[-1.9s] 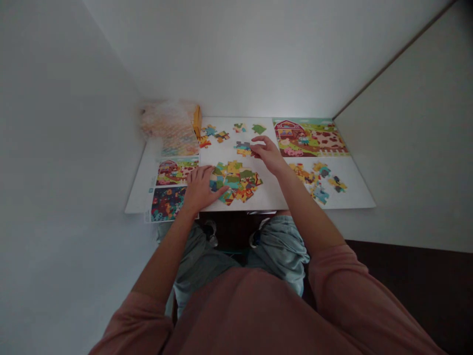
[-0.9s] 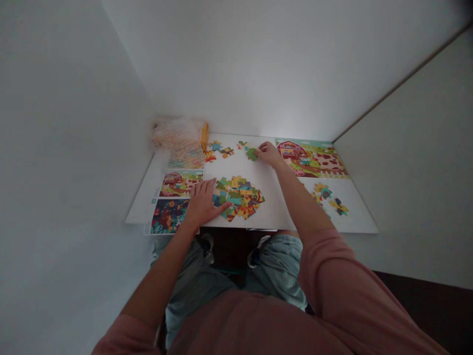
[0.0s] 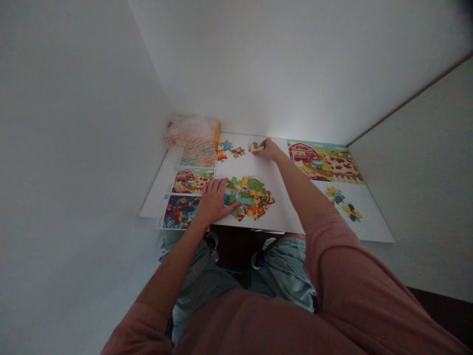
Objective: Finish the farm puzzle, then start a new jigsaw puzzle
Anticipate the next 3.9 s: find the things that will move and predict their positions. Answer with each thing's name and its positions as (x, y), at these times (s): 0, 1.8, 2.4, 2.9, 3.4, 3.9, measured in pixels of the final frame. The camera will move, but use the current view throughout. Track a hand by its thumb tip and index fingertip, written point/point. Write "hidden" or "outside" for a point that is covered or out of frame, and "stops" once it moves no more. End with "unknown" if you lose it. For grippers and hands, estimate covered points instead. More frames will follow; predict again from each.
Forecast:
purple and yellow puzzle piece: (237, 152) hidden (246, 161) (263, 158) (283, 181) (288, 186)

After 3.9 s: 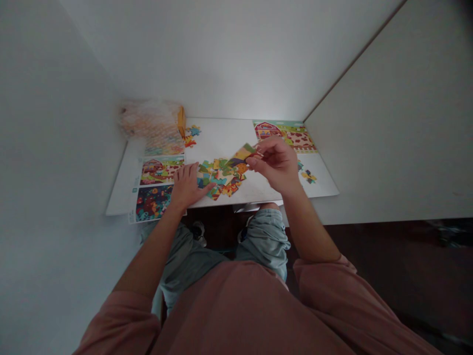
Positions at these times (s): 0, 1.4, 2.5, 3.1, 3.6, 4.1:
red and orange puzzle piece: (190, 142) (193, 144) (222, 154) stops
light blue and orange puzzle piece: (194, 131) (194, 131) (194, 131) (195, 135) (230, 134) (300, 170)
left hand: (211, 184)/(202, 164) (208, 184)/(195, 162) (208, 182)/(197, 162) (206, 182)/(195, 162) (207, 177)/(202, 164) (201, 176)/(200, 173)
right hand: (252, 164)/(259, 153) (192, 148)/(192, 137) (215, 144)/(216, 141) (196, 138)/(201, 127) (231, 135)/(231, 126) (303, 173)/(304, 166)

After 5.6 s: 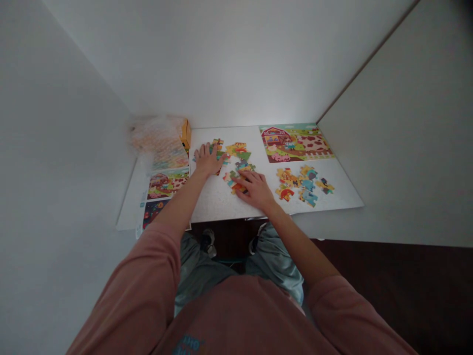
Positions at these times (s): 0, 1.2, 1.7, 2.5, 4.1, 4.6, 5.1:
clear plastic bag: (160, 140) (160, 140) (160, 140) (160, 140) (156, 151) (150, 108) (155, 114)
orange corner puzzle piece: hidden (239, 188) (239, 188) (238, 198) (240, 194) stops
left hand: (224, 154)/(216, 144) (222, 206)/(226, 195) (219, 204)/(219, 192) (217, 209)/(217, 197) (171, 186)/(158, 172) (136, 104)/(124, 96) (166, 130)/(155, 126)
right hand: (241, 192)/(235, 179) (247, 186)/(244, 177) (248, 190)/(246, 182) (243, 213)/(241, 199) (244, 208)/(243, 193) (243, 205)/(243, 190) (242, 202)/(242, 187)

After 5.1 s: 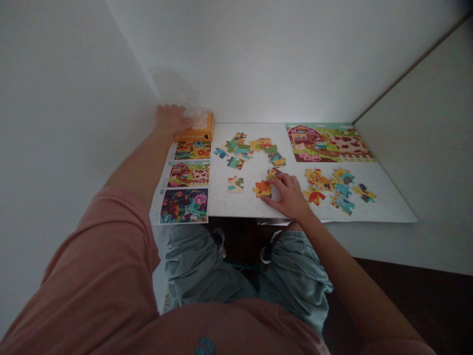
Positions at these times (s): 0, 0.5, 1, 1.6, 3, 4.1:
orange corner puzzle piece: (262, 189) (266, 192) (282, 175) (281, 175) (274, 201) (289, 201)
left hand: (193, 118)/(182, 114) (242, 190)/(241, 175) (244, 200)/(242, 184) (246, 201)/(248, 187) (242, 198)/(239, 183) (245, 198)/(243, 182)
right hand: (268, 198)/(269, 182) (272, 205)/(273, 186) (296, 185)/(296, 175) (297, 186)/(295, 176) (281, 208)/(282, 198) (334, 195)/(334, 179)

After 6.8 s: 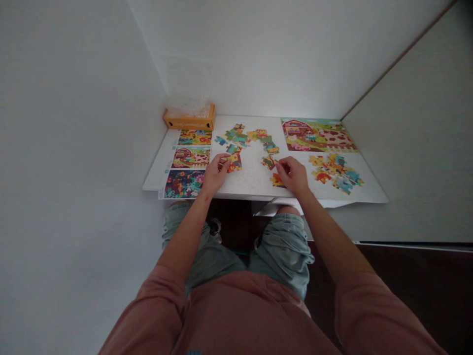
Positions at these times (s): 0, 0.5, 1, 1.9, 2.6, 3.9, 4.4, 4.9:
purple and yellow puzzle piece: (234, 162) (236, 163) (238, 164) (261, 165) stops
orange corner puzzle piece: (277, 180) (280, 180) (260, 180) (262, 179) (263, 177) stops
green and brown puzzle piece: (269, 162) (271, 162) (268, 162) hidden (286, 162) stops
left hand: (230, 164)/(231, 157) (232, 164)/(233, 157) (234, 166)/(234, 159) (258, 163)/(258, 158) (265, 186)/(263, 166) (262, 183)/(260, 164) (262, 182)/(261, 164) (262, 183)/(261, 169)
right hand: (281, 168)/(278, 167) (286, 186)/(287, 174) (271, 176)/(268, 163) unknown

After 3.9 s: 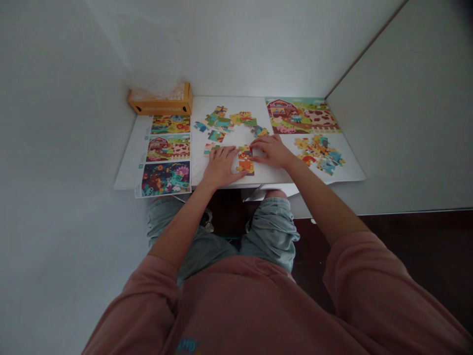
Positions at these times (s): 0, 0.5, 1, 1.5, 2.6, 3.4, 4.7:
green and brown puzzle piece: (270, 147) (270, 147) (270, 147) (270, 147) (273, 147) (279, 144) (261, 141)
left hand: (247, 172)/(243, 151) (246, 171)/(244, 152) (246, 172)/(244, 157) (246, 172)/(244, 160) (250, 176)/(251, 162) stops
right hand: (256, 159)/(252, 149) (257, 159)/(253, 150) (259, 173)/(255, 160) (258, 173)/(254, 161) (277, 157)/(283, 144) (291, 150)/(292, 140) (273, 146)/(268, 141)

